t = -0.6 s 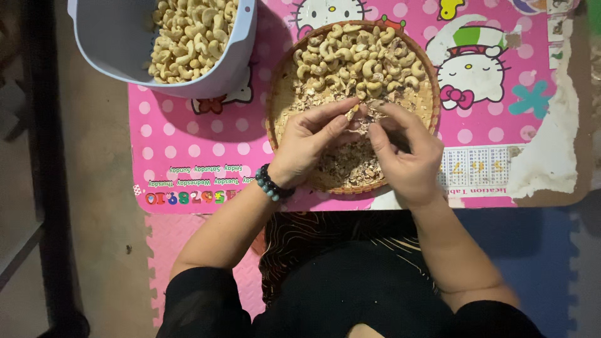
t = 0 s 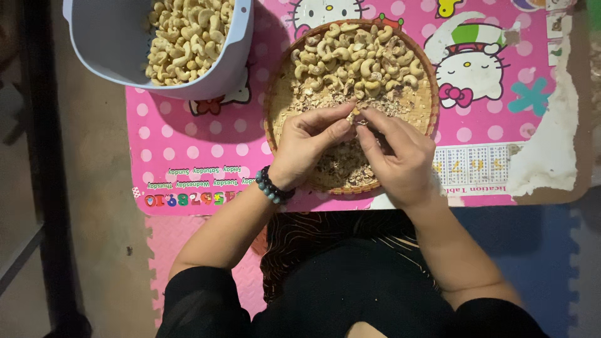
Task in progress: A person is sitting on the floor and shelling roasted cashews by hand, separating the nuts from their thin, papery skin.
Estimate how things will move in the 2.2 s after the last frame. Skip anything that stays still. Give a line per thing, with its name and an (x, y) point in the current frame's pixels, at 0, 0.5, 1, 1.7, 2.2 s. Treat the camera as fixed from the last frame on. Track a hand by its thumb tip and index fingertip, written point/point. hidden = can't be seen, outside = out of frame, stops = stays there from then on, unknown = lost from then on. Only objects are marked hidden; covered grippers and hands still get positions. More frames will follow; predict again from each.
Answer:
left hand: (347, 121)/(348, 104) (351, 126)/(347, 109) (360, 130)/(353, 107) (359, 128)/(354, 107) (341, 109)/(350, 113)
right hand: (362, 125)/(361, 105) (363, 126)/(361, 113) (376, 118)/(366, 109) (370, 122)/(359, 113) (371, 122)/(368, 108)

